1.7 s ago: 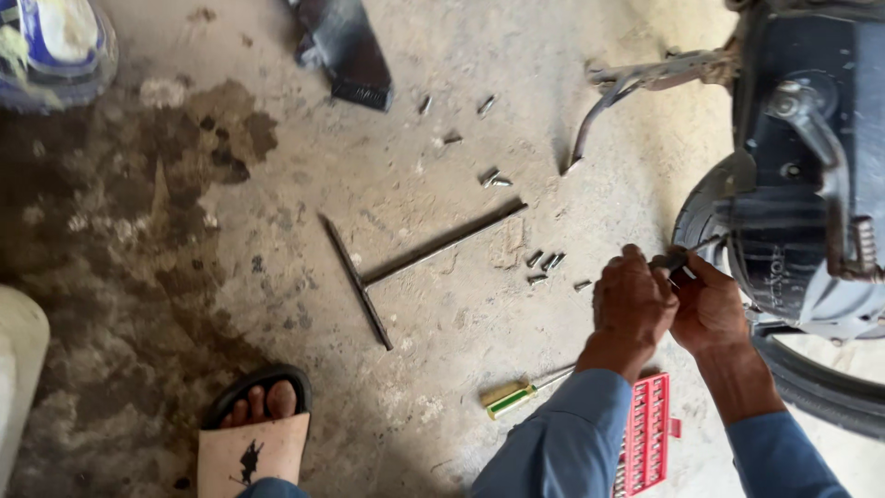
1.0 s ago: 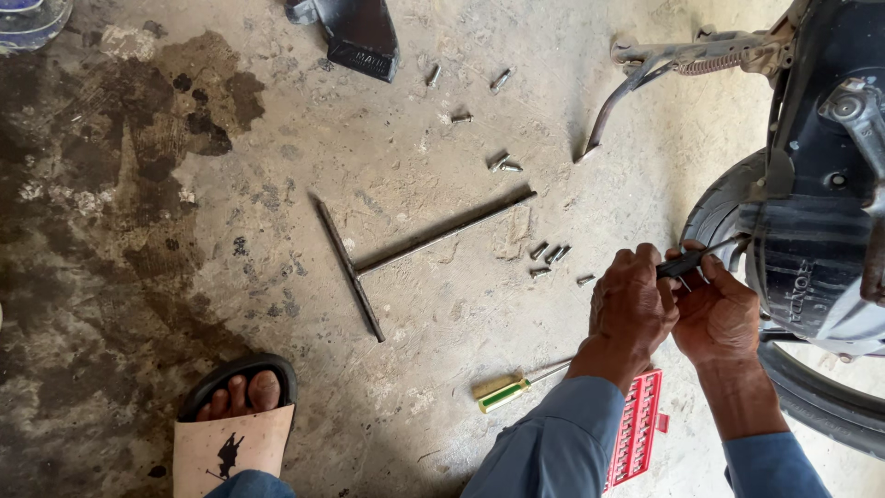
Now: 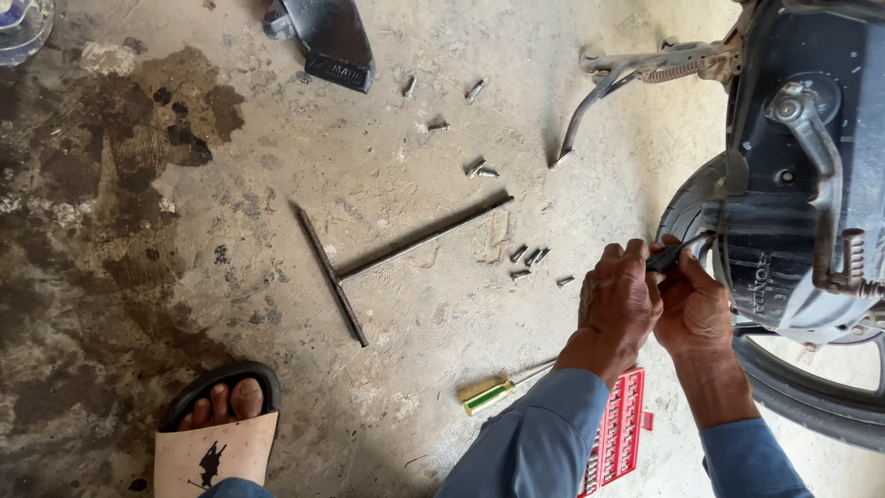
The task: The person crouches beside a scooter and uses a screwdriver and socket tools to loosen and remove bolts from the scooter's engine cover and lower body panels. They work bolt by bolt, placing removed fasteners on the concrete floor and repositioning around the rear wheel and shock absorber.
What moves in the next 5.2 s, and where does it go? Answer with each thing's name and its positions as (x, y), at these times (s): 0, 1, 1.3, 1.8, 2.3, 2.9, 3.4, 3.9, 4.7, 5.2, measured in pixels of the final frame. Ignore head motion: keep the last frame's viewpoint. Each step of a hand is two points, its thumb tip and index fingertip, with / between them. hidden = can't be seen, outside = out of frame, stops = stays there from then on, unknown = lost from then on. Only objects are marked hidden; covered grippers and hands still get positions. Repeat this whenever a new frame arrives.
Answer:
black-handled socket screwdriver: (672, 253) (667, 255) (665, 251) (670, 252) (665, 250) (681, 262) (667, 248) (651, 241) stops
left hand: (650, 275)/(651, 252) (663, 253)/(645, 260) (650, 240)/(641, 260) (667, 249)/(644, 265) (660, 260)/(635, 264) (678, 278)/(652, 279) (648, 233)/(646, 273) (639, 235)/(610, 257) (643, 259)/(616, 247) (645, 236)/(616, 258)
right hand: (687, 250)/(668, 240) (680, 253)/(664, 253) (679, 245)/(657, 251) (685, 240)/(667, 256) (674, 246)/(652, 250) (690, 261)/(671, 261) (680, 246)/(656, 253) (673, 233)/(650, 239) (673, 224)/(645, 230) (671, 235)/(653, 240)

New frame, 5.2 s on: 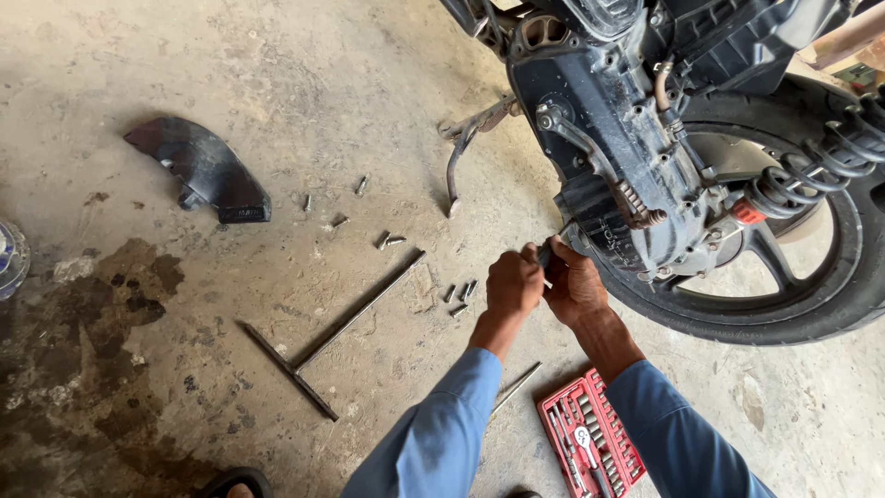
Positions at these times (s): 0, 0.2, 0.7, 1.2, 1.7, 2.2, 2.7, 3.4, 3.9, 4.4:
left hand: (537, 242)/(530, 268) (547, 257)/(525, 258) (543, 257)/(525, 262) (547, 255)/(525, 277) (549, 261)/(525, 255) (541, 241)/(527, 267) (550, 258)/(530, 261) (549, 258)/(530, 252) (551, 251)/(530, 256) (542, 244)/(530, 264)
right hand: (555, 233)/(546, 242) (552, 227)/(545, 240) (548, 229)/(540, 242) (565, 227)/(549, 228) stops

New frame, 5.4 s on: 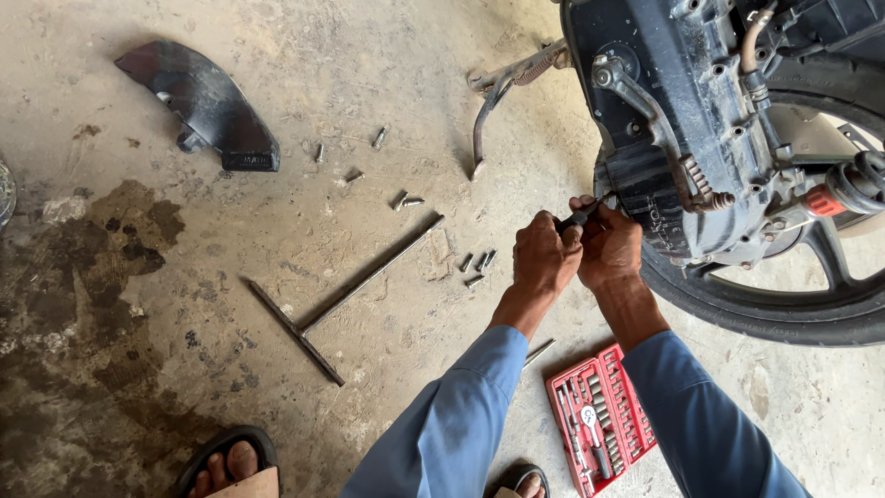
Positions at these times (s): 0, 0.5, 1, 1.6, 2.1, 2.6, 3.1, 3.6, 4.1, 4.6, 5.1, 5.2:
black-handled socket screwdriver: (579, 217) (565, 221) (538, 217) (528, 216) (523, 216) (524, 216) (528, 218) (524, 217) (512, 218) (533, 209) (567, 189) (569, 186)
left hand: (577, 227)/(559, 236) (559, 230)/(545, 241) (537, 224)/(521, 231) (527, 226)/(515, 236) (522, 226)/(511, 235) (524, 225)/(513, 234) (529, 227)/(517, 235) (525, 226)/(514, 233) (512, 227)/(499, 235) (529, 219)/(516, 223) (564, 207)/(550, 199) (566, 205)/(552, 196)
right hand: (604, 200)/(589, 203) (604, 202)/(591, 205) (623, 189)/(615, 185) (620, 186)/(612, 185) (619, 189)/(612, 192) (618, 188)/(612, 190) (619, 191)/(611, 191) (591, 197)/(588, 197) (518, 232)/(510, 238) (556, 196)/(530, 197) (587, 174)/(569, 176) (590, 171)/(572, 173)

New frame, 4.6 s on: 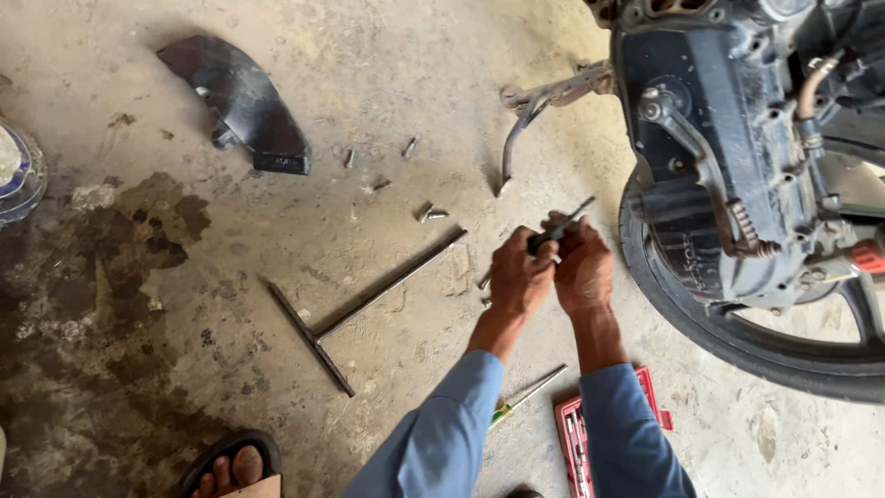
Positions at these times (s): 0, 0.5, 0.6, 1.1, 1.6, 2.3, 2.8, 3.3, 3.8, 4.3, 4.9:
black-handled socket screwdriver: (557, 231) (594, 215) (597, 212) (606, 209) stops
left hand: (553, 242)/(539, 244) (591, 233)/(577, 224) (594, 232)/(579, 221) (595, 231)/(585, 210) (595, 206)/(578, 226) (606, 216)/(580, 216) (600, 204)/(581, 220) (603, 226)/(578, 205) (599, 207)/(580, 214) (600, 222)/(585, 209) (603, 219)/(581, 208)
right hand: (582, 220)/(555, 219) (616, 201)/(598, 201) (619, 199)/(601, 199) (626, 193)/(605, 195) (626, 191)/(599, 193) (624, 194)/(616, 198) (630, 192)/(615, 188) (628, 189)/(622, 197) (627, 193)/(616, 185) stops

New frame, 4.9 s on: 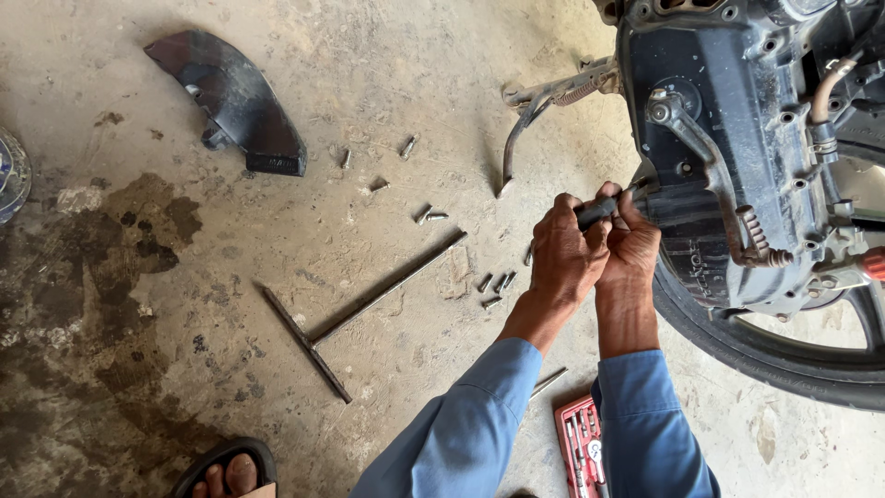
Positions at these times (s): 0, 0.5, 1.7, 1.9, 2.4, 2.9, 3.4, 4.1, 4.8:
black-handled socket screwdriver: (606, 208) (608, 205) (611, 209) (609, 207) (610, 208) (611, 210) (608, 211) (575, 203) (549, 203)
left hand: (605, 221)/(583, 209) (604, 218)/(584, 212) (606, 221)/(588, 210) (607, 218)/(589, 212) (606, 220)/(587, 210) (604, 220)/(586, 214) (601, 217)/(585, 225) (566, 212)/(557, 221) (543, 213)/(534, 221)
right hand: (630, 191)/(618, 192) (630, 195)/(612, 188) (634, 193)/(623, 192) (632, 193)/(620, 189) (633, 197)/(616, 192) (635, 194)/(624, 195) (631, 192)/(619, 201) (644, 190)/(642, 175) (649, 182)/(638, 174)

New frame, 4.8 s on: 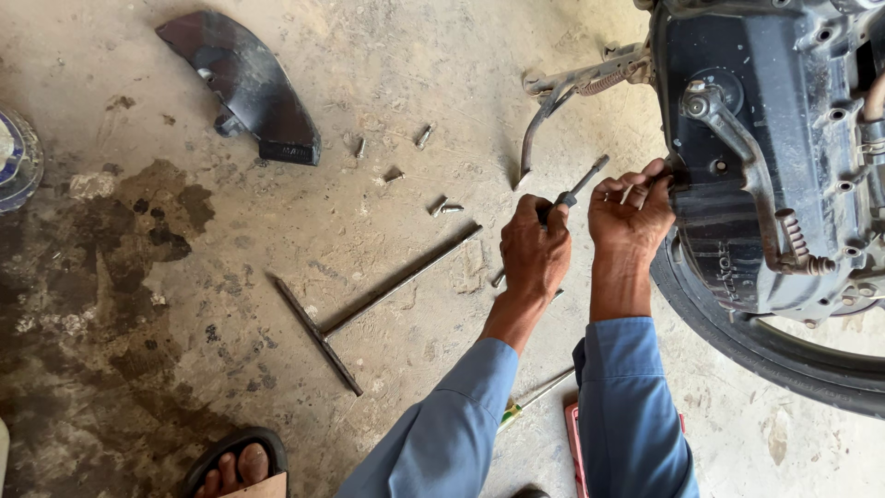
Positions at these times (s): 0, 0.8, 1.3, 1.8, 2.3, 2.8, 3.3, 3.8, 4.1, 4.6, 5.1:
black-handled socket screwdriver: (568, 198) (581, 203) (583, 204) (578, 205) (550, 196) (538, 196) (603, 178) (629, 171) (633, 168) stops
small steel bolt: (665, 172) (664, 184) (661, 185) (663, 177) (613, 192) (567, 207) (525, 220) stops
left hand: (562, 208)/(552, 216) (574, 212)/(564, 220) (576, 213)/(567, 221) (573, 214)/(562, 221) (546, 205)/(537, 213) (536, 204)/(525, 210) (596, 191)/(584, 186) (620, 190)/(609, 169) (616, 190)/(615, 155) (609, 175)/(592, 157) (625, 162)/(610, 165)
right hand: (674, 178)/(662, 169) (651, 197)/(662, 172) (652, 199)/(660, 174) (660, 188)/(662, 168) (637, 189)/(637, 184) (543, 229)/(539, 235) (627, 160)/(604, 159) (656, 153)/(635, 150) (662, 153)/(642, 148) (663, 144)/(642, 150) (672, 142)/(643, 153)

